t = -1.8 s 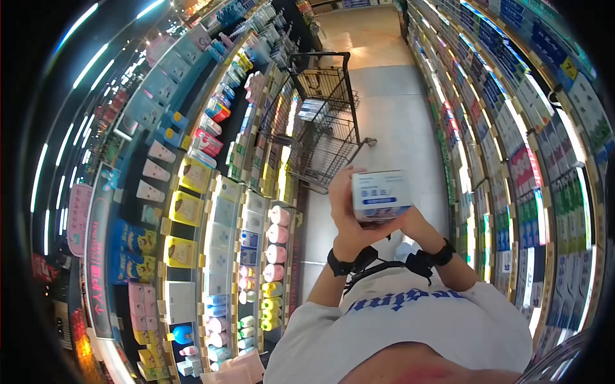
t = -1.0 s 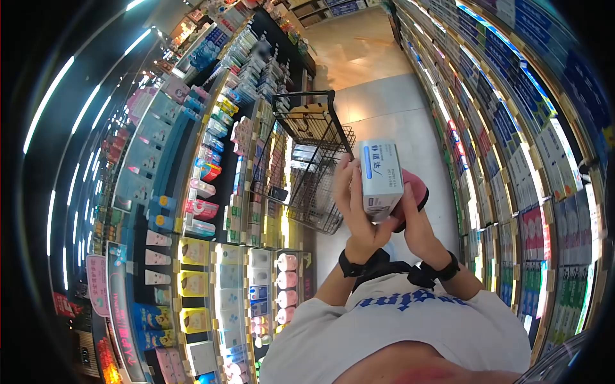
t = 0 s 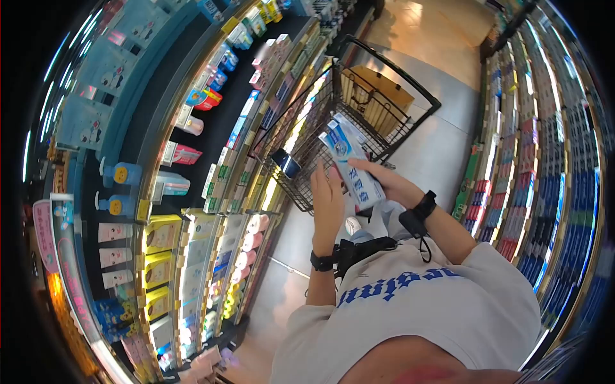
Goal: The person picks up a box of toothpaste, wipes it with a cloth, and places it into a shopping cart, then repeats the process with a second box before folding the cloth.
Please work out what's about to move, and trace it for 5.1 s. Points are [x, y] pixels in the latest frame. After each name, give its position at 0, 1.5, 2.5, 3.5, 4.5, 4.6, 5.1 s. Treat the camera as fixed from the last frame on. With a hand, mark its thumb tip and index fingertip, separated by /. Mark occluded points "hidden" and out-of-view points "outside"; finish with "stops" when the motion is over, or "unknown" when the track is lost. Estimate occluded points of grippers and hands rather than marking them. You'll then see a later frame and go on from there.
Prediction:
pink cloth with black trim: hidden [347, 159] outside outside outside stops
blue and white toothpaste box: [352, 168] [349, 147] hidden hidden hidden hidden hidden
left hand: [334, 172]/[326, 163] [364, 342]/[350, 344] outside unknown
right hand: [353, 162]/[343, 168] [341, 159]/[335, 155] outside outside outside stops

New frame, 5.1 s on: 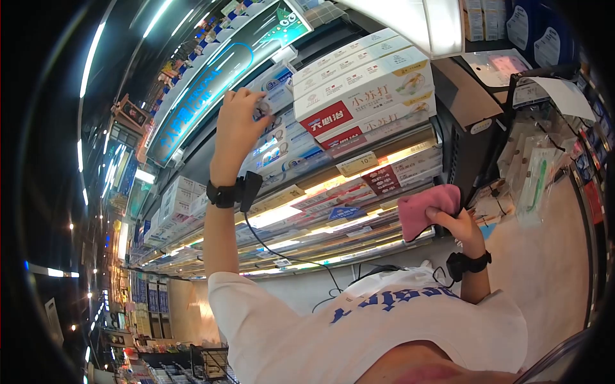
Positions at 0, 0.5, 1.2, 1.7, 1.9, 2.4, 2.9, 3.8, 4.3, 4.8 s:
pink cloth with black trim: [428, 209] [402, 205] [243, 279] [274, 282] [295, 305] [284, 344] [238, 380] [205, 350] [195, 322] [171, 319]
blue and white toothpaste box: [268, 92] [203, 165] [222, 260] [276, 267] [302, 284] [282, 318] [229, 378] [206, 349] [189, 313] [170, 324]
left hand: [267, 119]/[262, 89] [180, 193]/[159, 172] [202, 282]/[188, 263] [280, 289]/[245, 284] [309, 296]/[285, 291] [287, 351]/[259, 322] outside/[211, 376] [199, 360]/[192, 356] [183, 319]/[177, 319] [173, 326]/[162, 328]
right hand: [430, 213]/[423, 199] [401, 216]/[412, 191] [234, 281]/[232, 262] [274, 290]/[260, 265] [300, 312]/[280, 297] [281, 353]/[267, 338] [235, 381]/[232, 378] [204, 347]/[205, 348] [185, 314]/[189, 319] [170, 320]/[169, 319]

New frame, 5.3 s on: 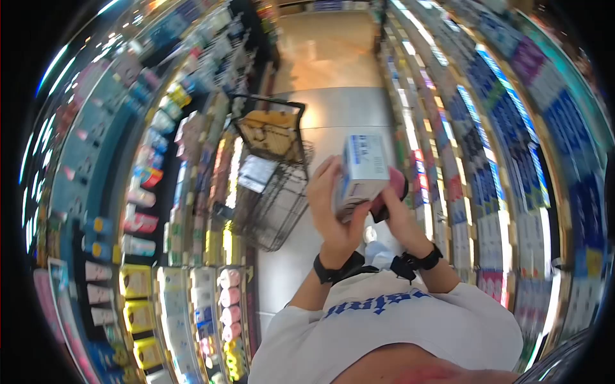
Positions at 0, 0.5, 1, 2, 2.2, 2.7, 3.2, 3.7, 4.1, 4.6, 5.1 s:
pink cloth with black trim: [392, 190] [327, 116] [206, 188] [269, 163] [271, 164] [272, 150] [245, 204] [266, 376] outside outside hidden
blue and white toothpaste box: [363, 175] [278, 142] [196, 225] [257, 152] [260, 152] [259, 152] hidden hidden hidden hidden hidden
left hand: [372, 200]/[332, 166] [281, 140]/[263, 139] [187, 234]/[181, 228] [211, 186]/[203, 197] [216, 188]/[209, 200] [265, 259]/[259, 272] [362, 349]/[360, 360] outside outside unknown
right hand: [381, 180]/[360, 186] [322, 138]/[298, 122] [212, 208]/[203, 208] [257, 157]/[259, 160] [261, 152]/[266, 160] [264, 146]/[270, 149] [253, 204]/[235, 206] [264, 366]/[259, 379] outside outside unknown

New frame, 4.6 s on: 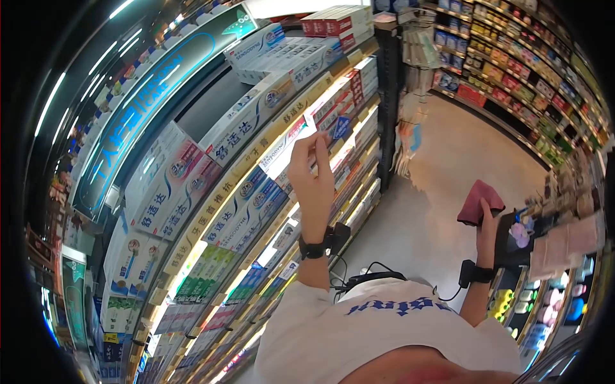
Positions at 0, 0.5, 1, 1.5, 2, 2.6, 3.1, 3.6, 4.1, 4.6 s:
pink cloth with black trim: [480, 204] [406, 118] [388, 86] [377, 84] [374, 87] [332, 118] [346, 161] [395, 92] [452, 145] [479, 298]
blue and white toothpaste box: [315, 63] [315, 63] [309, 66] [304, 56] [266, 48] [294, 158] [311, 180] [362, 158] [405, 219] [447, 320]
left hand: [323, 144]/[325, 138] [331, 58]/[324, 49] [330, 49]/[322, 38] [326, 40]/[320, 27] [301, 20]/[265, 21] [307, 156]/[276, 157] [341, 155]/[310, 161] [386, 144]/[369, 124] [437, 208]/[432, 193] [488, 314]/[479, 329]
right hand: [481, 202]/[488, 193] [407, 117]/[401, 115] [390, 83]/[380, 86] [379, 80]/[369, 85] [374, 83]/[366, 87] [326, 131]/[296, 110] [342, 156]/[326, 180] [402, 91]/[370, 96] [460, 141]/[442, 159] [488, 296]/[468, 321]

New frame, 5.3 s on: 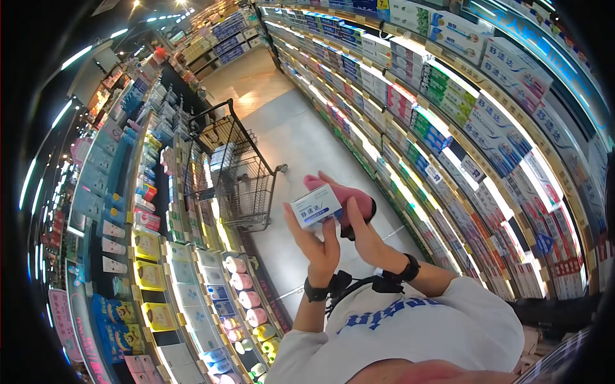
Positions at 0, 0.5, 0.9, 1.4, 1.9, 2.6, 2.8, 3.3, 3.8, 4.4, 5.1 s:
pink cloth with black trim: [348, 201] [347, 152] [307, 92] [225, 109] [221, 101] [204, 106] [200, 107] [192, 110] [212, 138] [215, 156] [233, 208]
blue and white toothpaste box: [317, 207] [352, 135] [293, 97] [207, 116] [208, 113] [231, 76] [218, 84] [190, 116] [205, 143] [215, 161] hidden
left hand: [328, 219]/[285, 202] [371, 143]/[329, 107] [296, 109]/[281, 90] [215, 114]/[200, 114] [215, 111]/[196, 118] [234, 71]/[219, 67] [220, 78]/[204, 78] [188, 122]/[186, 127] [179, 151]/[177, 158] [198, 148]/[197, 156] [331, 143]/[335, 148]
right hand: [349, 197]/[327, 185] [347, 130]/[335, 140] [313, 87]/[299, 89] [221, 105]/[217, 114] [218, 95]/[220, 109] [228, 82]/[224, 89] [218, 89]/[217, 98] [189, 113]/[190, 122] [202, 140]/[206, 145] [212, 158]/[214, 159] [228, 207]/[229, 214]

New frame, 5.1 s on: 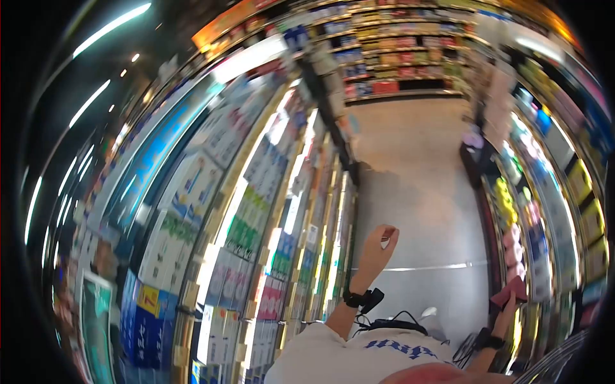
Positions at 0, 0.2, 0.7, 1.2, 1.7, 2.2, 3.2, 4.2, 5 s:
pink cloth with black trim: [509, 293] [495, 246] [446, 141] [376, 104] [335, 78] [324, 73] [317, 70] [384, 100] [300, 163]
blue and white toothpaste box: hidden hidden [267, 83] [267, 83] [267, 83] [267, 81] [291, 66] [396, 131] [321, 184]
left hand: [397, 234]/[396, 230] [360, 213]/[359, 211] [335, 124]/[331, 121] [298, 73]/[293, 71] [279, 66]/[273, 64] [275, 73]/[267, 70] [299, 52]/[289, 52] [390, 119]/[404, 117] [326, 170]/[324, 174]
right hand: [514, 290]/[514, 289] [494, 246]/[497, 243] [444, 137]/[446, 140] [373, 101]/[373, 103] [334, 76]/[332, 78] [323, 71]/[320, 74] [317, 68]/[313, 72] [381, 94]/[388, 110] [297, 158]/[308, 172]

